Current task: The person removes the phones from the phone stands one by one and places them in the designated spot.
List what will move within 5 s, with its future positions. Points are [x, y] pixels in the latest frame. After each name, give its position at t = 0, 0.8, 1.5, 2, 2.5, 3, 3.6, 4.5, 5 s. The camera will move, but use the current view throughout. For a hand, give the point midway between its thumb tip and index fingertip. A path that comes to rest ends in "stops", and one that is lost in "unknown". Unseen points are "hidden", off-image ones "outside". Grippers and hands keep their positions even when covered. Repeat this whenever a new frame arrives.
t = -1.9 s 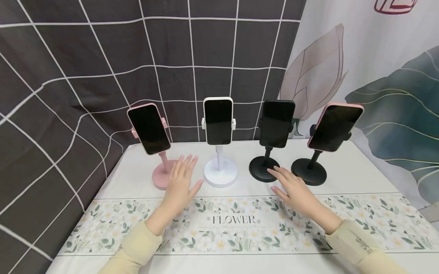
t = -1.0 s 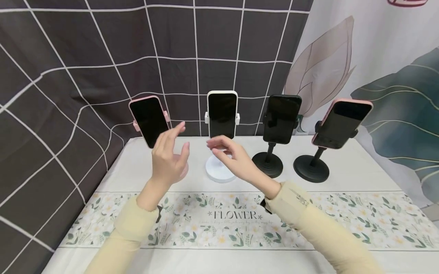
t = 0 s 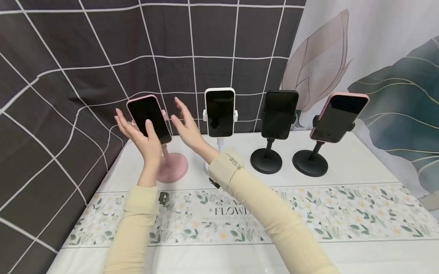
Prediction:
phone in pink case: [150, 119] [152, 121] [158, 120] [173, 127] [218, 148] [244, 155] [252, 152] [247, 148] [241, 158]
pink phone stand: [166, 154] [167, 153] [179, 154] [199, 168] [229, 196] [239, 193] [248, 184] stops
left hand: [134, 114] [140, 120] [145, 119] [158, 129] [203, 152] [230, 157] [239, 152] [237, 144] [231, 146]
right hand: [176, 106] [168, 116] [175, 114] [195, 121] [243, 143] [265, 151] [271, 150] [257, 126] [230, 126]

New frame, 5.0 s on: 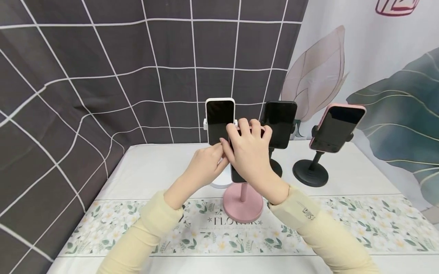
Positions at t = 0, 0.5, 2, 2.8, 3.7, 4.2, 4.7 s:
phone in pink case: [240, 165] [241, 165] [244, 171] [246, 173] [259, 162] [252, 193] [286, 202]
pink phone stand: [244, 190] [244, 189] [241, 193] [242, 195] [243, 181] stops
right hand: [230, 134] [234, 135] [238, 146] [241, 148] [251, 152] [256, 193] [285, 214]

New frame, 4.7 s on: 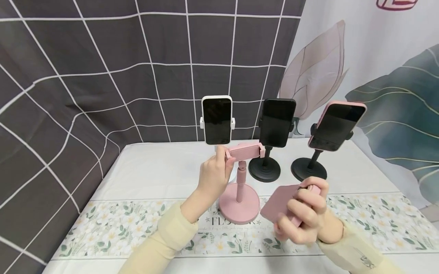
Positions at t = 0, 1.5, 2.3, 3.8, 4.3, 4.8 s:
phone in pink case: [285, 204] [307, 228] [303, 223] stops
right hand: [284, 218] [292, 198] [289, 192] [286, 198] [284, 198] [277, 197]

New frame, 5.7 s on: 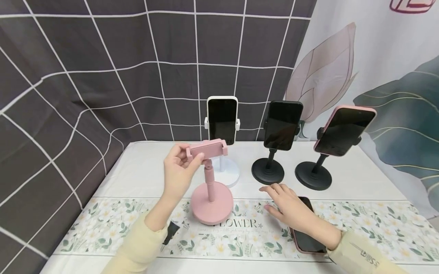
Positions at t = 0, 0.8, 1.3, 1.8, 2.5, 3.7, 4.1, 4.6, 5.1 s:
pink phone stand: [210, 181] [180, 151] [176, 153] stops
phone in white case: [222, 120] [222, 120] [222, 120] [222, 120] [222, 120] [222, 120] [224, 124] [232, 140] [240, 157]
white phone stand: [222, 161] [222, 161] [222, 161] [222, 161] [222, 161] [224, 160] [225, 160] [229, 175] [234, 193]
left hand: [201, 152] [167, 127] [163, 129] [164, 127] [190, 124] [214, 115] [214, 116] [222, 134] [233, 154]
right hand: [265, 199] [266, 202] [265, 198] [265, 183] [254, 141] [235, 114] [237, 118] [245, 136] [255, 155]

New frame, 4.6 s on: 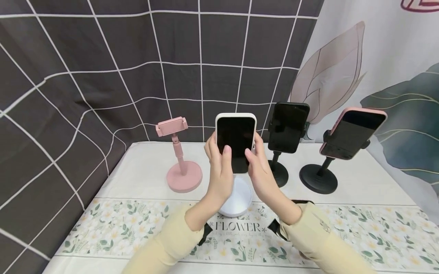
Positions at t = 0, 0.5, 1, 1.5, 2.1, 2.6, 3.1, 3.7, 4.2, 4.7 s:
phone in white case: [236, 142] [245, 161] [248, 162] [249, 161] [248, 161] [249, 160] [249, 159] [251, 160] stops
white phone stand: [236, 184] [242, 202] stops
left hand: [226, 136] [237, 157] [237, 157] [232, 158] [233, 164] [233, 168] [233, 168] [230, 170] [232, 170] [234, 170]
right hand: [250, 138] [260, 158] [261, 162] [262, 155] [236, 153] [237, 144] [241, 143] [242, 143] [246, 147] [247, 148]

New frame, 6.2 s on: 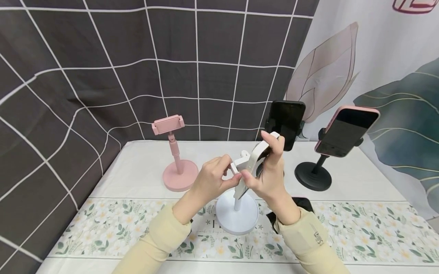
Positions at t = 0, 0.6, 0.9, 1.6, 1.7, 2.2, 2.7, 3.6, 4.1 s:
phone in white case: [256, 164] [261, 169] [264, 170] [286, 179] [289, 179] [301, 187] [308, 186] [336, 201] [349, 213]
white phone stand: [238, 200] [239, 192] [240, 190] stops
left hand: [239, 171] [239, 171] [239, 168] [240, 162] [239, 159] [242, 152] [241, 151] [240, 155] [236, 159]
right hand: [254, 150] [263, 159] [268, 161] [290, 161] [293, 163] [296, 162] [307, 164] [328, 175] [334, 189]

